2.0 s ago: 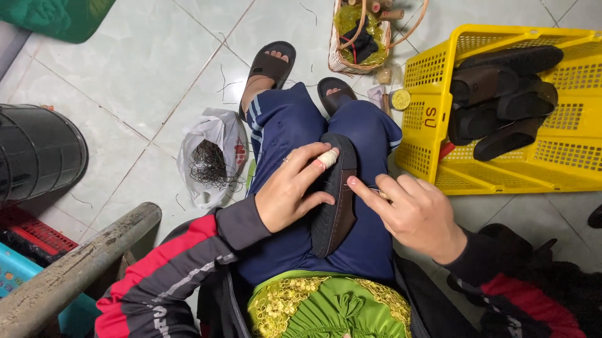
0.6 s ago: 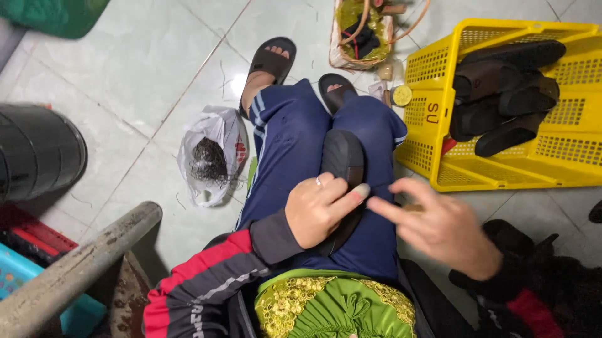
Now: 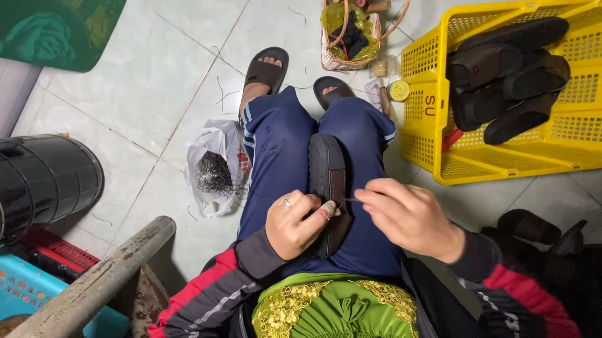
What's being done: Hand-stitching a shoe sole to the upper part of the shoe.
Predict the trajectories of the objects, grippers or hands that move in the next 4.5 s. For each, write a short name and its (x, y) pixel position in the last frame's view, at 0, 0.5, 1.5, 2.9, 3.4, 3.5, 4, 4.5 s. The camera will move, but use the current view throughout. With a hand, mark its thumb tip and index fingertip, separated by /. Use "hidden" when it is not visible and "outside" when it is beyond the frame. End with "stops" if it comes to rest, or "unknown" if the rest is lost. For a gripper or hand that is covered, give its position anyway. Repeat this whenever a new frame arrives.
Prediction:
brown slide sandal with black sole: (328, 191) (329, 192) (331, 198) (320, 203) stops
wooden-handled stitching awl: (362, 200) hidden hidden hidden (373, 188) (378, 191) (377, 184) (365, 188)
strand of dark stitching thread: (346, 199) (314, 185) (297, 175) hidden (309, 187) (311, 186) (335, 192) (335, 192)
left hand: (336, 207)/(331, 209) (334, 205)/(302, 178) (239, 142)/(231, 119) (333, 206)/(316, 172) (329, 209)/(307, 176) (330, 208)/(310, 178) (332, 205)/(311, 171) (329, 205)/(310, 172)
right hand: (368, 204)/(356, 191) (406, 195)/(389, 169) (368, 188)/(338, 176) (359, 193)/(331, 177) (365, 193)/(337, 180) (369, 194)/(337, 180) (367, 187)/(336, 175) (364, 188)/(332, 176)

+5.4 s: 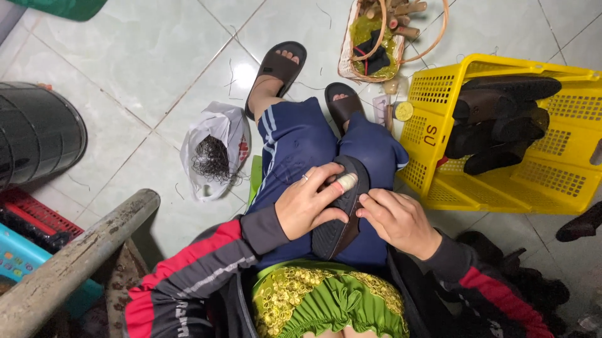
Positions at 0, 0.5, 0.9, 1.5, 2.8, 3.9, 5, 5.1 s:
brown slide sandal with black sole: (340, 207) (343, 207) (357, 207) (357, 202) (341, 213) (338, 219) stops
strand of dark stitching thread: hidden hidden hidden (308, 194) (315, 190) (334, 206) stops
left hand: (354, 219)/(340, 189) (331, 210)/(333, 188) (366, 216)/(365, 193) (361, 224)/(355, 219) (257, 154)/(266, 128) (341, 216)/(320, 211) (330, 236)/(319, 234) (324, 225)/(330, 225)
right hand: (363, 208)/(358, 194) (364, 205)/(357, 195) (433, 216)/(405, 192) (432, 239)/(419, 236) (384, 206)/(359, 193) (371, 211)/(355, 191) (359, 215)/(348, 198) (357, 215)/(349, 199)

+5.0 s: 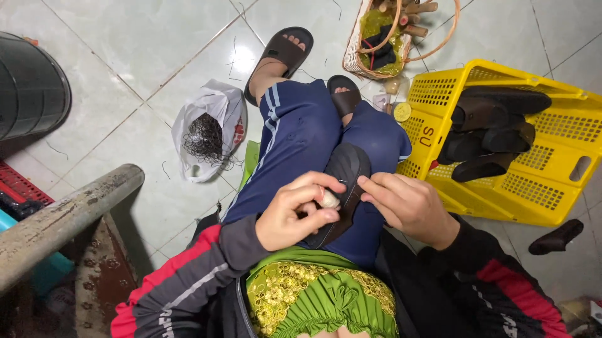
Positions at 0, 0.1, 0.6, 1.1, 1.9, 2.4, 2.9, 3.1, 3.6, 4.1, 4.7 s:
brown slide sandal with black sole: (342, 192) (342, 194) (347, 197) (354, 194) (360, 194) (360, 192) (358, 193) (357, 194) (364, 196) stops
wooden-handled stitching awl: hidden hidden hidden (382, 196) (396, 208) (393, 198) (389, 189) (389, 179) (388, 138) (401, 156) (395, 165)
strand of dark stitching thread: (340, 184) (342, 185) (360, 183) (362, 191) (368, 190) (363, 188) (365, 180) (356, 181) hidden hidden hidden
left hand: (337, 212)/(325, 210) (331, 201)/(337, 203) (361, 197)/(348, 183) (354, 208)/(347, 205) (359, 201)/(349, 191) (358, 199)/(348, 191) (358, 190)/(353, 145) (357, 191)/(349, 149) (295, 120)/(316, 141) (326, 106)/(354, 133) (321, 75)/(331, 108)
right hand: (365, 196)/(357, 178) (363, 196)/(357, 178) (417, 190)/(410, 193) (383, 203)/(373, 190) (371, 211)/(376, 195) (372, 193)/(362, 192) (373, 182)/(374, 181) (372, 176)/(370, 172) (373, 141)/(372, 134) (382, 160)/(382, 155) (382, 164)/(380, 158)

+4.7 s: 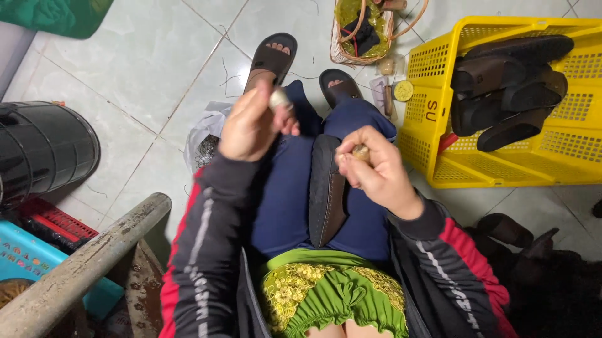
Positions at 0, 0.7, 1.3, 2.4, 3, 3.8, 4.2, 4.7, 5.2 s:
brown slide sandal with black sole: (327, 191) (323, 197) (320, 200) (314, 202) (318, 193) (327, 187) (333, 187) stops
wooden-handled stitching awl: (358, 153) (368, 185) (358, 188) hidden hidden hidden hidden hidden hidden
strand of dark stitching thread: hidden hidden hidden hidden hidden (323, 195) (333, 173) (308, 167) (340, 193)
left hand: (261, 84)/(281, 112) (331, 192)/(319, 155) (332, 197)/(323, 163) (330, 198)/(321, 161) (321, 189)/(312, 172) (326, 191)/(315, 179) (327, 186)/(312, 188) (214, 139)/(206, 124) (288, 184)/(302, 187)
right hand: (345, 155)/(341, 150) (363, 185)/(340, 174) (360, 191)/(333, 173) (345, 188)/(335, 170) (341, 190)/(337, 174) (355, 212)/(328, 202) (353, 166)/(350, 155) (342, 204)/(336, 202) (350, 215)/(343, 220)

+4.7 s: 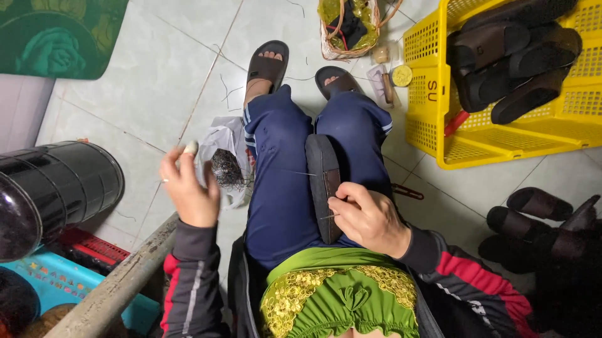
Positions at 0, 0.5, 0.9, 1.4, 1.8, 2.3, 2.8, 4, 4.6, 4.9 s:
wooden-handled stitching awl: hidden hidden hidden (409, 175) hidden hidden hidden (355, 181) (354, 187) (437, 178)
red thread snips: (407, 192) (407, 192) (407, 192) (407, 192) (394, 188) (439, 164) (333, 174) (141, 242) (180, 229) (348, 186)
strand of dark stitching thread: (299, 173) (329, 194) (329, 185) (309, 176) (343, 192) (295, 176) (291, 174) (309, 179) hidden hidden
left hand: (208, 160)/(196, 148) (273, 194)/(290, 194) (317, 193)/(290, 189) (242, 157)/(230, 143) (341, 181)/(338, 184) (321, 210)/(322, 200) (323, 217)/(323, 214) (301, 190)/(293, 188) (190, 151)/(185, 154) (105, 103)/(94, 102)
right hand: (336, 204)/(330, 203) (345, 214)/(339, 220) (353, 201)/(348, 212) (408, 183)/(412, 177) (405, 195)/(403, 193) (446, 173)/(441, 162) (331, 184)/(332, 165) (312, 173)/(318, 167) (335, 179)/(330, 156) (404, 171)/(408, 148)

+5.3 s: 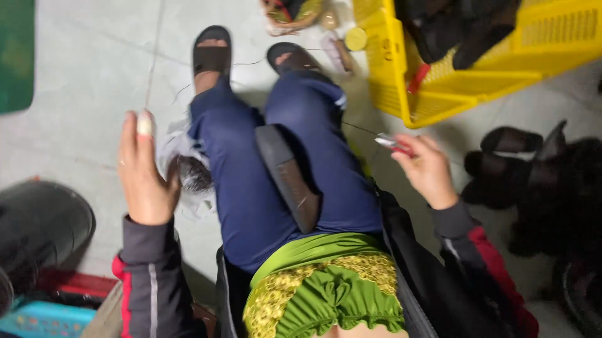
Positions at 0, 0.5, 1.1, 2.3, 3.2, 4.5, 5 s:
brown slide sandal with black sole: (287, 178) (287, 178) (292, 180) (292, 162) (297, 152) (320, 136) (317, 140)
wooden-handled stitching awl: (365, 130) (378, 135) (397, 142) (341, 191) hidden (348, 215) (373, 208)
red thread snips: (395, 145) (371, 170) (332, 211) (332, 211) (332, 211) hidden hidden
left hand: (176, 156)/(146, 113) (229, 151)/(205, 119) (306, 170)/(258, 125) (311, 250)/(270, 194) (328, 233)/(288, 189) (320, 251)/(294, 205) (207, 186)/(204, 184)
right hand: (391, 156)/(394, 138) (382, 166)/(377, 157) (380, 140)/(374, 123) (320, 194)/(317, 155) (347, 228)/(322, 215) (349, 226)/(338, 210) (353, 144)/(349, 141)

